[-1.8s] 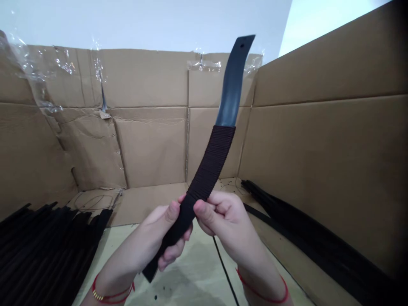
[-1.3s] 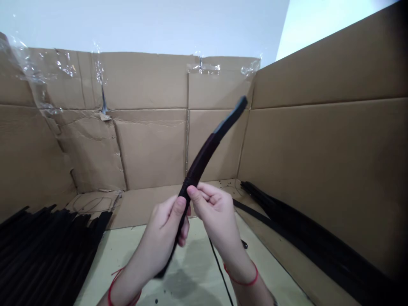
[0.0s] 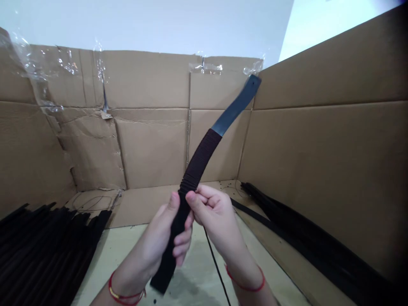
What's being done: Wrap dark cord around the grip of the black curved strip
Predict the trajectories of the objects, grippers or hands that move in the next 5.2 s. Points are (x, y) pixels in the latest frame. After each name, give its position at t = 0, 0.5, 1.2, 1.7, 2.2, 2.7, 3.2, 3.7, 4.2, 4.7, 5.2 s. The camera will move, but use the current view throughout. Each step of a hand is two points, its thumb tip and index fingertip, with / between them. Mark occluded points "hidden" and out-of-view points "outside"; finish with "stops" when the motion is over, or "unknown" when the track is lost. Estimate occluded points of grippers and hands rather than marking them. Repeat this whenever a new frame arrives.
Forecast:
black curved strip with cord-wrapped grip: (197, 166) (192, 163) (193, 173) (196, 169) (206, 182) (199, 170) (201, 170) (210, 176) (219, 181) (203, 174) (203, 179)
dark cord: (216, 265) (232, 280) (239, 287) (227, 274) (215, 260) (222, 265) (220, 277) (211, 278) outside hidden hidden
left hand: (179, 189)/(190, 221) (178, 191)/(191, 221) (177, 193)/(182, 220) (175, 187)/(182, 221) (183, 197)/(191, 236) (183, 196)/(187, 226) (191, 197)/(186, 207) (177, 189)/(172, 210) (188, 213)/(189, 228) (194, 206)/(192, 213) unknown
right hand: (184, 190)/(184, 200) (187, 190)/(190, 206) (183, 196)/(187, 217) (186, 192)/(185, 206) (184, 206)/(176, 196) (191, 188)/(185, 196) (183, 184)/(183, 190) (182, 190)/(204, 219) (184, 205)/(187, 199) (192, 194)/(185, 206) unknown

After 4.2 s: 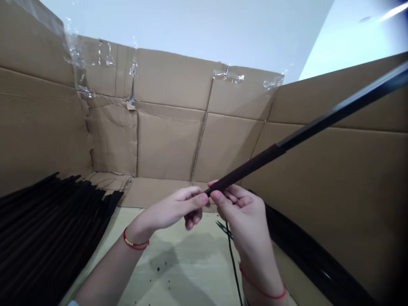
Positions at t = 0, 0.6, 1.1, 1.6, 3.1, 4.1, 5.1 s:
black curved strip with cord-wrapped grip: (237, 174) (218, 170) (217, 174) (216, 179) (217, 175) (212, 170) (211, 167)
dark cord: (232, 258) hidden hidden (220, 211) (229, 219) (229, 221) (233, 223)
right hand: (207, 188)/(206, 185) (209, 183)/(200, 193) unknown

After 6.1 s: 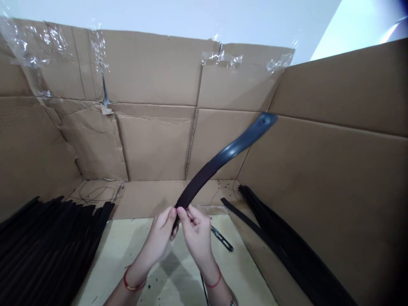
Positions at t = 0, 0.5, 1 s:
black curved strip with cord-wrapped grip: (193, 188) (189, 190) (183, 187)
left hand: (176, 204)/(179, 222) (178, 208)/(183, 230) (178, 211)/(181, 232)
right hand: (179, 206)/(175, 209) (181, 207)/(179, 219) (182, 211)/(181, 221)

